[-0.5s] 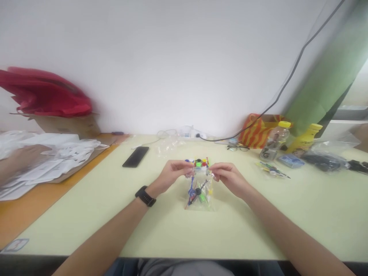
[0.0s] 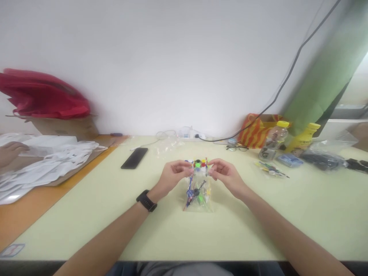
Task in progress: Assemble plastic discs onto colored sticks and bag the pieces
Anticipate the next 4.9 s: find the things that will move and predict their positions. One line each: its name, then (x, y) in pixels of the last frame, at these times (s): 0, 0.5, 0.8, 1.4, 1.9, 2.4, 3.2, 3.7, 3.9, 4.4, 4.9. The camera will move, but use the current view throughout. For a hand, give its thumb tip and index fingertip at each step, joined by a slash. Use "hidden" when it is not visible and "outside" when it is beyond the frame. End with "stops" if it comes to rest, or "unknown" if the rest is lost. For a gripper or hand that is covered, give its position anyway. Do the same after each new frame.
clear plastic bag of assembled pieces: (198, 193) (197, 199) (198, 201) (198, 205) (201, 203) (201, 204) (199, 192) (198, 189) (198, 188) (199, 192) (199, 188)
left hand: (194, 171)/(193, 167) (197, 174)/(198, 175) (198, 177)/(199, 176) (200, 180)/(200, 181) (197, 177)/(196, 181) (199, 183)/(198, 181) (193, 173)/(195, 171) stops
right hand: (209, 172)/(207, 169) (207, 175)/(204, 172) (204, 178)/(203, 182) (205, 181)/(203, 182) (208, 178)/(207, 182) (205, 181)/(205, 185) (212, 175)/(207, 172) (213, 173)/(209, 170) (212, 173)/(209, 173) (207, 172)/(207, 173) (211, 173)/(207, 172)

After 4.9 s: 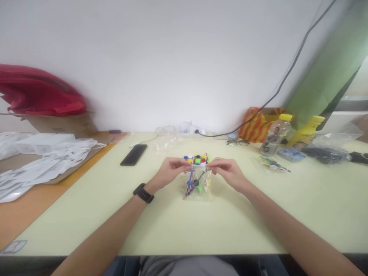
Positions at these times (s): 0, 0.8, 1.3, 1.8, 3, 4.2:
clear plastic bag of assembled pieces: (198, 184) (197, 184) (197, 182) (197, 188) (199, 197) (200, 202)
left hand: (191, 168)/(192, 166) (192, 168)/(192, 169) (191, 168)/(191, 167) (198, 174)/(200, 173) (198, 180)/(194, 183) (200, 184)/(199, 188)
right hand: (210, 169)/(206, 168) (209, 167)/(209, 169) (213, 168)/(207, 169) (203, 174)/(205, 178) (207, 180)/(211, 184) (204, 186)/(206, 192)

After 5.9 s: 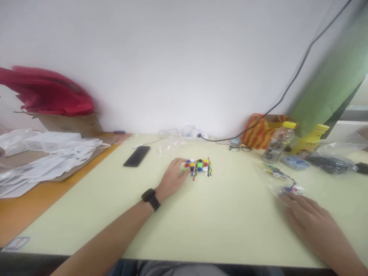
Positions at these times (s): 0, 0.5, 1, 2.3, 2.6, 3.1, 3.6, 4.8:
clear plastic bag of assembled pieces: (292, 192) (304, 199) stops
green plastic disc: (200, 165) (200, 165) hidden (192, 198) (192, 201) (192, 198) (192, 194) hidden
yellow plastic disc: (205, 161) (205, 161) hidden (202, 187) (203, 189) (202, 190) (203, 191) hidden
black plastic disc: (200, 161) (200, 161) hidden (194, 186) (195, 188) (194, 189) (195, 189) hidden
black plastic stick: hidden hidden hidden (212, 201) (214, 205) (221, 204) (221, 196) hidden
blue plastic stick: hidden hidden hidden (215, 199) (218, 201) (222, 200) (221, 192) hidden
yellow plastic stick: (210, 166) (210, 166) hidden hidden hidden (215, 187) (221, 183) (211, 181)
left hand: (189, 169)/(190, 163) (199, 176)/(200, 161) (195, 170)/(199, 160) (203, 191)/(202, 188) (202, 196)/(205, 188) (203, 198)/(206, 191) (205, 201)/(211, 191) (212, 213)/(218, 198)
right hand: (290, 212)/(282, 197) (235, 201)/(229, 183) (197, 164)/(197, 155) (208, 187)/(200, 190) (213, 184)/(204, 188) (210, 191)/(208, 190) (216, 186)/(215, 189) (218, 190)/(219, 192)

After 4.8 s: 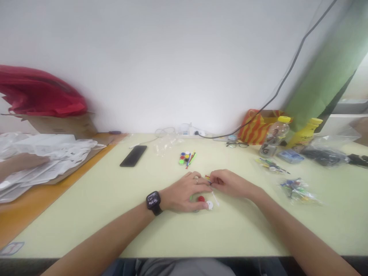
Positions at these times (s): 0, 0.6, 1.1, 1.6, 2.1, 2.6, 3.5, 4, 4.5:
white plastic disc: (210, 205) (210, 205) (210, 205) (210, 205) (210, 205) (201, 191) (196, 173) stops
white plastic stick: (215, 198) (215, 198) (206, 193) (205, 191) (209, 192) (206, 177) (206, 162) (200, 174) (193, 177)
red plastic disc: (201, 199) (201, 199) (201, 199) (201, 199) (201, 199) (194, 191) (190, 187) stops
blue plastic disc: (195, 204) (195, 204) (195, 204) (195, 204) (195, 204) (189, 193) (186, 194) stops
left hand: (209, 209)/(215, 194) (205, 202)/(210, 191) (201, 189)/(208, 183) (197, 185)/(200, 182) (203, 196)/(206, 188) (203, 196)/(203, 193) (202, 179)/(200, 172) (202, 180)/(200, 171) (202, 181)/(203, 176)
right hand: (215, 186)/(215, 188) (220, 184)/(220, 187) (215, 186)/(211, 189) (215, 181)/(214, 184) (209, 188)/(209, 192) (212, 179)/(210, 179) (213, 166)/(211, 167) (207, 172)/(204, 176) (205, 178)/(201, 178)

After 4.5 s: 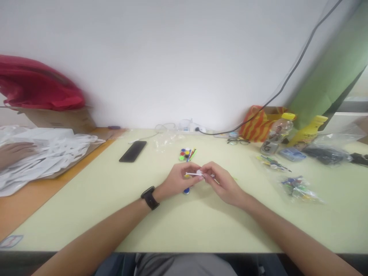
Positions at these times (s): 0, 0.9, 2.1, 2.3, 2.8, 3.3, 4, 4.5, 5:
white plastic stick: (195, 174) (197, 172) (195, 177) (196, 177) (198, 176) (200, 177) (203, 174) stops
left hand: (203, 178)/(204, 173) (203, 177)/(203, 172) (199, 179)/(201, 174) (199, 179)/(199, 177) (201, 177)/(198, 179) (198, 172)/(194, 168) (202, 177)/(198, 171) (202, 176)/(200, 170) (201, 174)/(199, 170)
right hand: (206, 175)/(202, 175) (208, 173)/(207, 175) (207, 177)/(204, 179) (207, 179)/(204, 180) (207, 174)/(204, 177) (212, 174)/(206, 172) (205, 176)/(207, 182) (209, 168)/(207, 166) (206, 174)/(210, 178)

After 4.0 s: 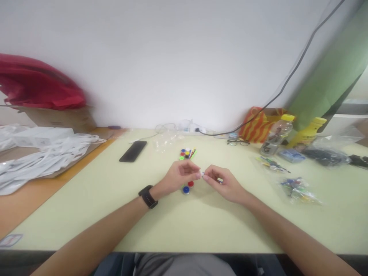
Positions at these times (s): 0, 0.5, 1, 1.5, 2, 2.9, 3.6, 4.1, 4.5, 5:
left hand: (202, 177)/(198, 172) (202, 176)/(200, 171) (201, 174)/(199, 170) (202, 175)/(200, 171) (199, 169)/(196, 164) (201, 175)/(200, 171) (201, 173)/(199, 169) (201, 174)/(200, 171) (200, 171)/(198, 167) (199, 169)/(197, 165)
right hand: (205, 177)/(207, 182) (209, 169)/(206, 166) (205, 174)/(210, 178) (207, 174)/(206, 168) (211, 178)/(226, 189) (204, 176)/(205, 178) (208, 171)/(210, 172) (205, 175)/(205, 174) (210, 169)/(220, 146) (212, 173)/(222, 182)

